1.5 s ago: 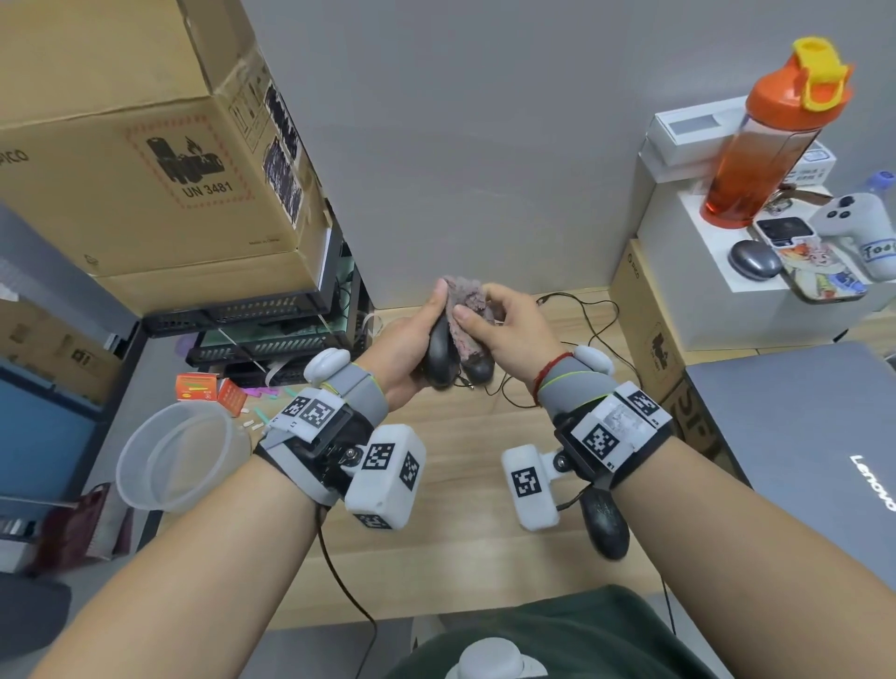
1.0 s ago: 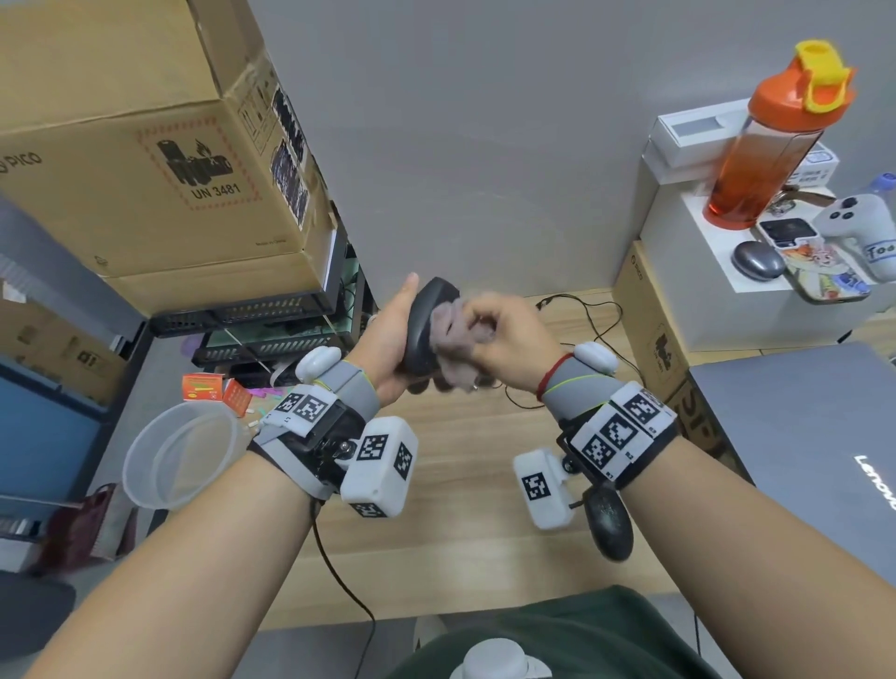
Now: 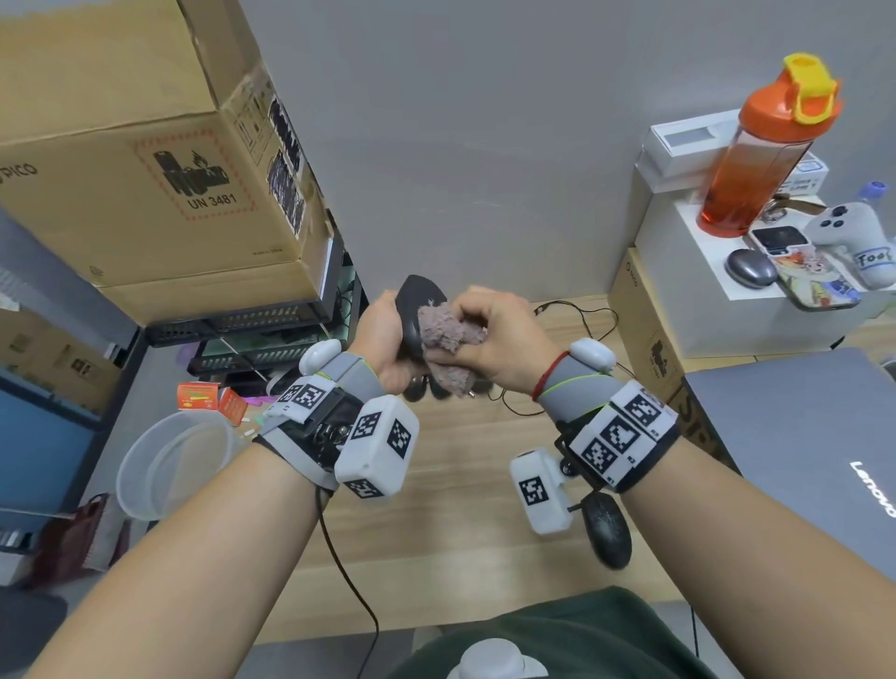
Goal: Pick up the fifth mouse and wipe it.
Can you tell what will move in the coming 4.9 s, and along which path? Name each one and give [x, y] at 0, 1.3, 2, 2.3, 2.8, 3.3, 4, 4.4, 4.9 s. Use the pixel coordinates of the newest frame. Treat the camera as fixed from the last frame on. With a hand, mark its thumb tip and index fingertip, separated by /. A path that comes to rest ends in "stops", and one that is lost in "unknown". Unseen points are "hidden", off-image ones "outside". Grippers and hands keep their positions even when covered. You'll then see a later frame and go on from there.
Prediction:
black wired mouse: [417, 314] [433, 329] [430, 332] [438, 334] [434, 326] [441, 351] [434, 366] [448, 357] [432, 334]
gray-pink cleaning cloth: [449, 344] [466, 349] [450, 349] [468, 320] [444, 337] [472, 308] [469, 356] [480, 326] [434, 364]
left hand: [417, 304]/[424, 313] [431, 300]/[446, 325] [414, 294]/[444, 330] [427, 301]/[447, 328] [417, 289]/[455, 320] [446, 294]/[466, 333] [445, 300]/[463, 331] [432, 307]/[471, 322] [429, 313]/[457, 334]
right hand: [426, 356]/[451, 331] [441, 358]/[462, 321] [440, 353]/[452, 340] [461, 326]/[470, 320] [432, 348]/[445, 335] [462, 307]/[465, 302] [445, 344]/[457, 342] [466, 330]/[471, 320] [440, 390]/[431, 382]

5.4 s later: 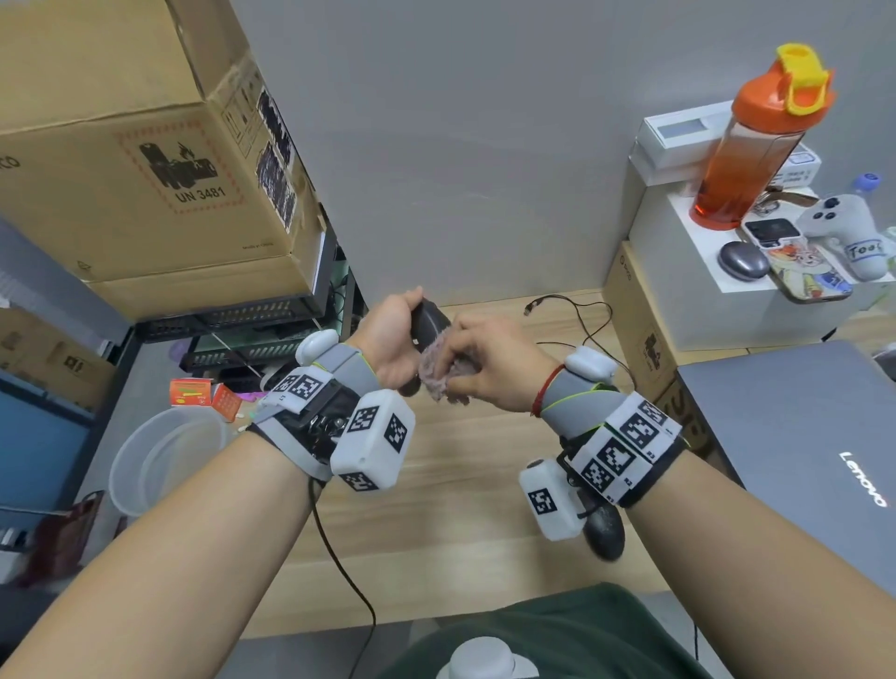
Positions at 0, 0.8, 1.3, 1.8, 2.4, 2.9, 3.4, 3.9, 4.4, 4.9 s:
black wired mouse: [427, 328] [427, 337] [429, 326] [433, 329] [441, 354] [444, 368] [413, 392] [423, 368] [429, 361] [425, 370]
gray-pink cleaning cloth: [440, 364] [446, 337] [459, 345] [465, 379] [461, 340] [468, 342] [484, 318] [481, 350] [497, 344] [531, 345]
left hand: [421, 291]/[432, 308] [412, 259]/[473, 305] [427, 286]/[453, 320] [426, 287]/[442, 320] [442, 292]/[466, 322] [449, 302]/[453, 321] [458, 343]/[459, 362] [460, 350]/[454, 359] [464, 343]/[440, 356] [418, 310]/[404, 338]
right hand: [445, 388]/[439, 378] [433, 345]/[429, 320] [446, 347]/[450, 333] [444, 372]/[451, 351] [448, 330]/[452, 301] [451, 331]/[458, 314] [476, 342]/[476, 293] [490, 353]/[477, 354] [512, 350]/[491, 342] [546, 356]/[530, 352]

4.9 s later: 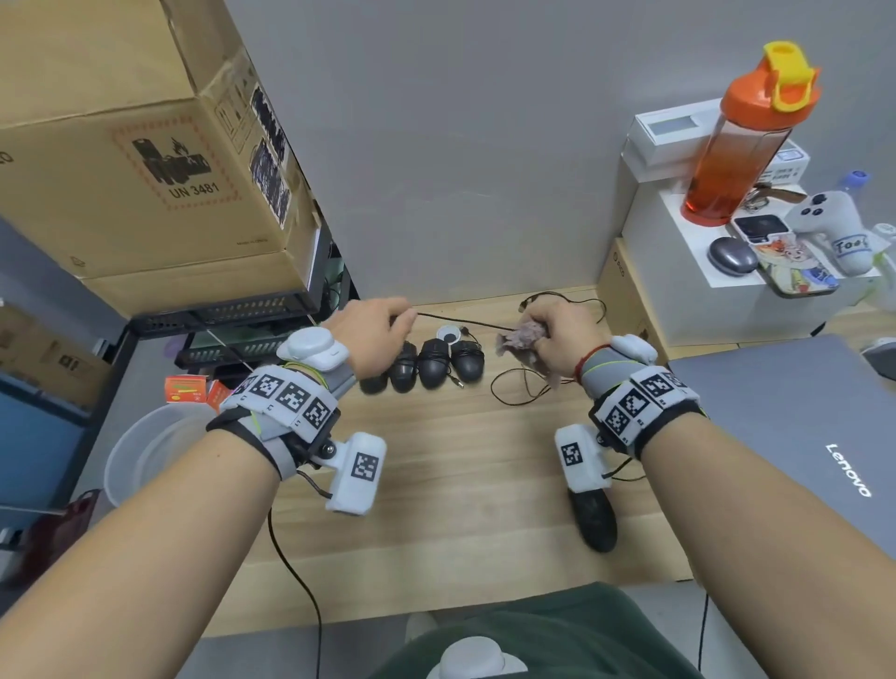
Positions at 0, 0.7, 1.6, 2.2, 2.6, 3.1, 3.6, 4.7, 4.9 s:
black wired mouse: [417, 364] [411, 378] [388, 349] [410, 371] [394, 356] [371, 348] [416, 356] stops
gray-pink cleaning cloth: [522, 339] [467, 327] [554, 342] [463, 307] [480, 332] [566, 331] [465, 305] [482, 287] [461, 311]
left hand: [410, 305]/[397, 332] [462, 283]/[441, 340] [394, 259]/[419, 313] [436, 263]/[445, 335] [403, 288]/[422, 325] [385, 280]/[390, 311] [438, 260]/[432, 325] [438, 276]/[453, 336] [439, 268]/[433, 325]
right hand: [538, 350]/[521, 346] [480, 334]/[469, 332] [566, 352]/[561, 352] [468, 315]/[459, 305] [499, 340]/[482, 338] [575, 330]/[568, 335] [460, 309]/[462, 309] [477, 287]/[484, 289] [455, 316]/[451, 309]

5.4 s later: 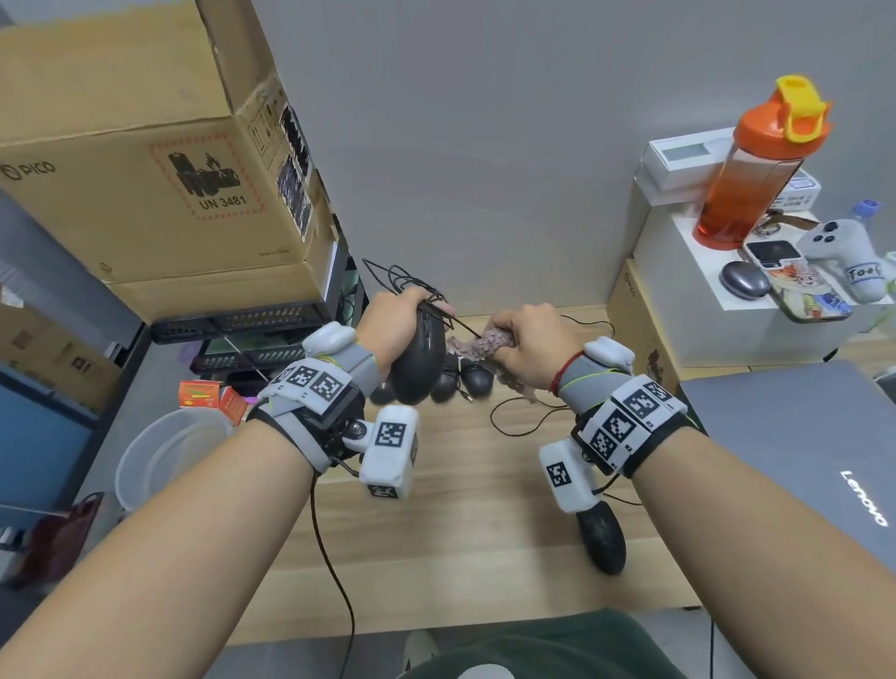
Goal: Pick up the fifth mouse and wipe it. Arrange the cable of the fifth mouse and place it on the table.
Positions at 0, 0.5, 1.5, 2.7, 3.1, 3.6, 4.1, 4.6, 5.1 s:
black wired mouse: [419, 357] [432, 362] [428, 363] [442, 383] [443, 377] [414, 350] [406, 394] [411, 385] [421, 370]
gray-pink cleaning cloth: [484, 347] [491, 357] [512, 373] [504, 318] [502, 361] [509, 380] [513, 502] stops
left hand: [425, 291]/[451, 318] [437, 298]/[467, 321] [435, 298]/[464, 319] [465, 312]/[448, 344] [465, 310]/[451, 335] [423, 291]/[421, 317] [432, 332]/[420, 367] [459, 320]/[457, 357] [459, 318]/[465, 344]
right hand: [496, 349]/[488, 348] [506, 363]/[498, 350] [528, 376]/[505, 367] [492, 331]/[483, 317] [481, 323]/[464, 329] [510, 384]/[516, 390] [498, 374]/[496, 378] [494, 330]/[500, 333] [506, 318]/[513, 293]

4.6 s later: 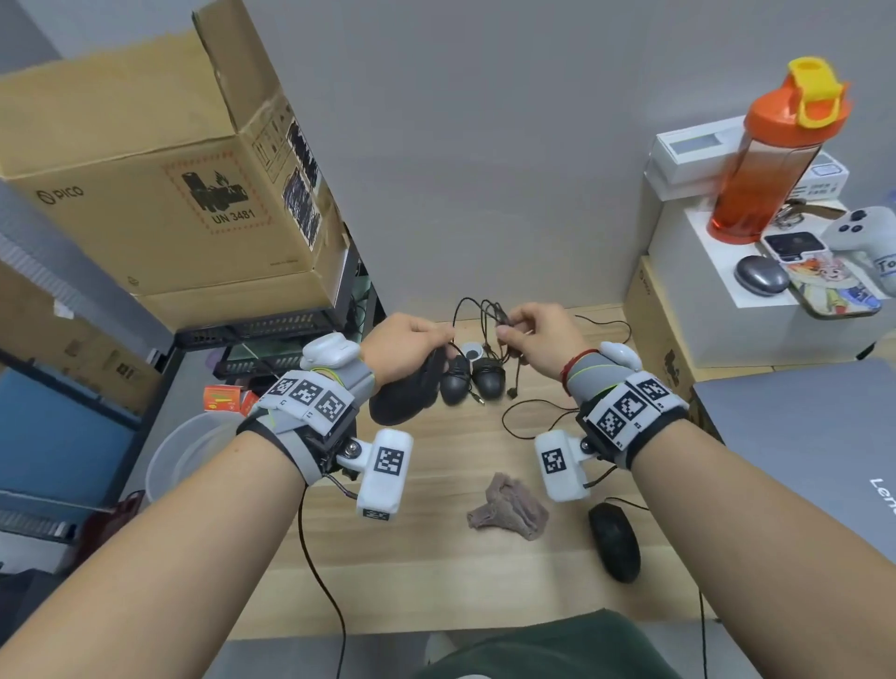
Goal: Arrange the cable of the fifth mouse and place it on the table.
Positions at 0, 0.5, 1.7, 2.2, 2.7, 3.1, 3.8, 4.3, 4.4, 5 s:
black wired mouse: [409, 389] [418, 374] [425, 364] [424, 369] [459, 313] [456, 305] [436, 294] [471, 349] [472, 352] [465, 294]
left hand: [455, 324]/[454, 361] [456, 322]/[461, 348] [456, 257]/[462, 310] [455, 264]/[456, 306] [479, 335]/[472, 327] [472, 306]/[473, 293] [457, 287]/[446, 289] [487, 373]/[449, 348] [484, 382]/[462, 358] [484, 314]/[453, 281]
right hand: [495, 333]/[500, 336] [505, 321]/[515, 295] [464, 317]/[457, 329] [447, 346]/[453, 343] [486, 283]/[480, 298] [502, 280]/[504, 289] [478, 331]/[479, 358] [465, 323]/[480, 331] [461, 332]/[478, 329] [470, 327]/[467, 349]

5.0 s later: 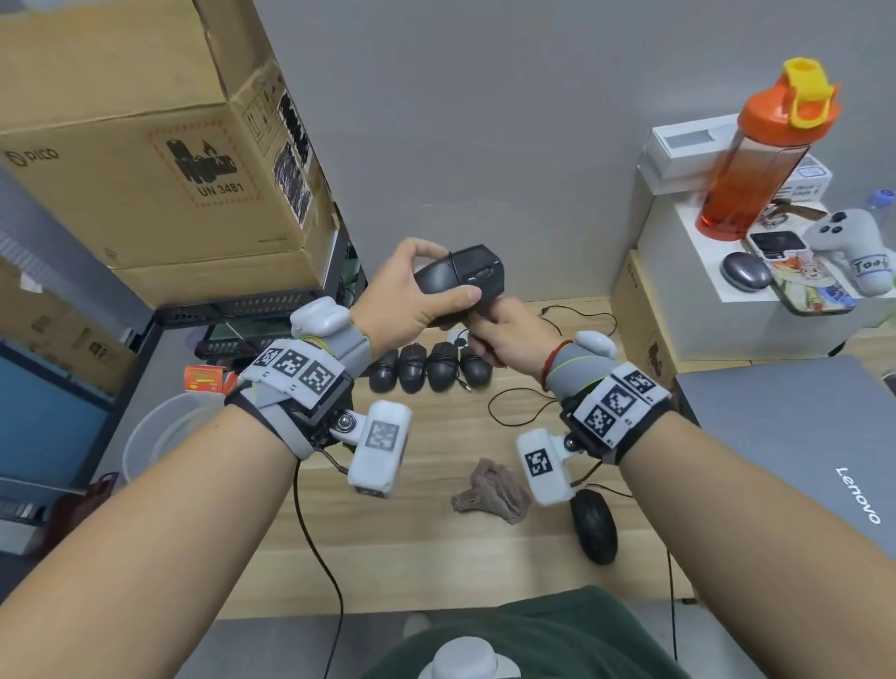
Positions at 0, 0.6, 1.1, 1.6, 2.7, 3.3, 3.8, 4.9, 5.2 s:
black wired mouse: [461, 277] [443, 309] [477, 325] [444, 260] [470, 254] [451, 302] [486, 300] [488, 308] [491, 253]
left hand: [479, 298]/[448, 264] [466, 303]/[447, 302] [491, 329]/[485, 314] [467, 255]/[450, 237] [478, 267]/[452, 231] [471, 338]/[445, 280] [489, 335]/[472, 281] [490, 338]/[486, 274] [498, 287]/[488, 229]
right hand: [464, 311]/[460, 333] [461, 303]/[469, 317] [473, 282]/[483, 290] [456, 314]/[449, 333] [475, 294]/[473, 310] [462, 277]/[480, 300] [482, 251]/[490, 264] [493, 251]/[498, 266] [495, 290]/[496, 304]

